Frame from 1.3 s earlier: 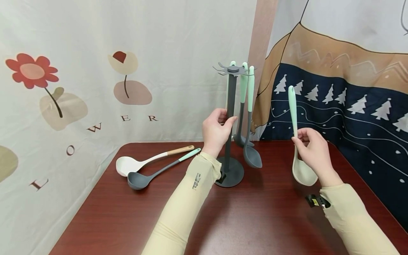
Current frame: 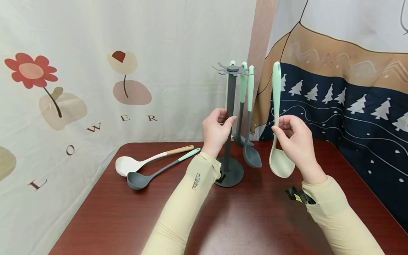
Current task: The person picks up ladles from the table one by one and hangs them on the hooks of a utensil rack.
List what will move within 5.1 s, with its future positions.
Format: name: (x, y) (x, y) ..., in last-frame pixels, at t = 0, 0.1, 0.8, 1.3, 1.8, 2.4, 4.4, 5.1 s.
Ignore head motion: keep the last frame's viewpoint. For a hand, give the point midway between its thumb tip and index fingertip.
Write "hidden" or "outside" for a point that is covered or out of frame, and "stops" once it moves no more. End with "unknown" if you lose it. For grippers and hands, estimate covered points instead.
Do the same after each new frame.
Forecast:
cream ladle with mint green handle: (276, 120) (275, 120) (265, 122) (257, 126) (253, 129) (247, 130) (242, 126) (242, 126)
right hand: (271, 125) (270, 125) (260, 128) (251, 130) (246, 133) (240, 134) (253, 78) (249, 66)

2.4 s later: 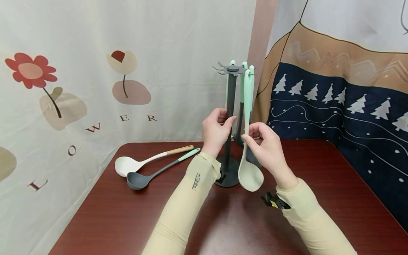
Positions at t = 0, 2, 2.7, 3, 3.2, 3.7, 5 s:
left hand: (227, 115) (227, 115) (227, 115) (227, 115) (227, 115) (227, 115) (216, 125)
right hand: (240, 134) (253, 77) (249, 66) (248, 66) (246, 66) (243, 69) (243, 69)

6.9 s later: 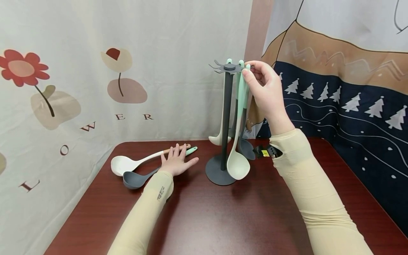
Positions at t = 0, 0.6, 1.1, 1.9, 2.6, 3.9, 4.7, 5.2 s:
dark gray ladle with mint green handle: (160, 169) (160, 169) (160, 169) (164, 166) (170, 164) (185, 147) (189, 140) (192, 133)
left hand: (185, 150) (181, 155) (173, 159) (164, 165) (168, 164) (184, 147) (186, 140) (188, 133)

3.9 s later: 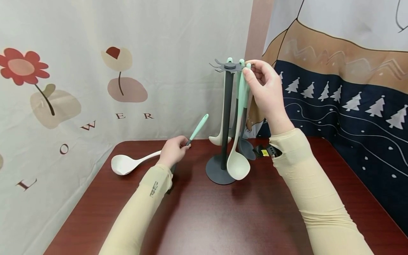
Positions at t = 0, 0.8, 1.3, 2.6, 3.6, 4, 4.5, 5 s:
dark gray ladle with mint green handle: (185, 146) (189, 140) (192, 132) (196, 113) (205, 111) (207, 112) (210, 114) (211, 115)
left hand: (184, 146) (186, 139) (188, 132) (193, 111) (202, 110) (203, 111) (206, 112) (208, 114)

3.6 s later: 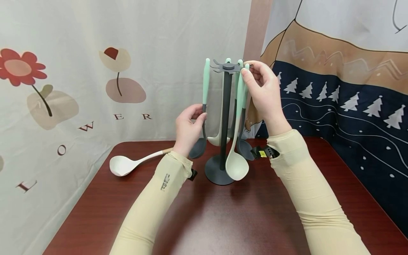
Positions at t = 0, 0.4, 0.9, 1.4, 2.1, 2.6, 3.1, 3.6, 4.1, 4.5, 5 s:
dark gray ladle with mint green handle: (204, 112) (206, 113) (209, 115) (210, 115) (211, 115) stops
left hand: (200, 110) (202, 111) (205, 113) (206, 115) (207, 115) (206, 115) (207, 120) (202, 123) (199, 127) (193, 131) (182, 135)

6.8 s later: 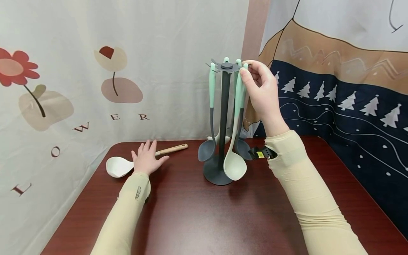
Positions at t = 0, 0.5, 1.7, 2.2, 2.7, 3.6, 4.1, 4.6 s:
white ladle with wooden handle: (146, 158) (146, 158) (147, 159) (147, 159) (147, 157) (152, 152) (157, 150) (164, 147)
left hand: (155, 148) (151, 151) (147, 158) (146, 159) (145, 157) (150, 151) (155, 149) (161, 145)

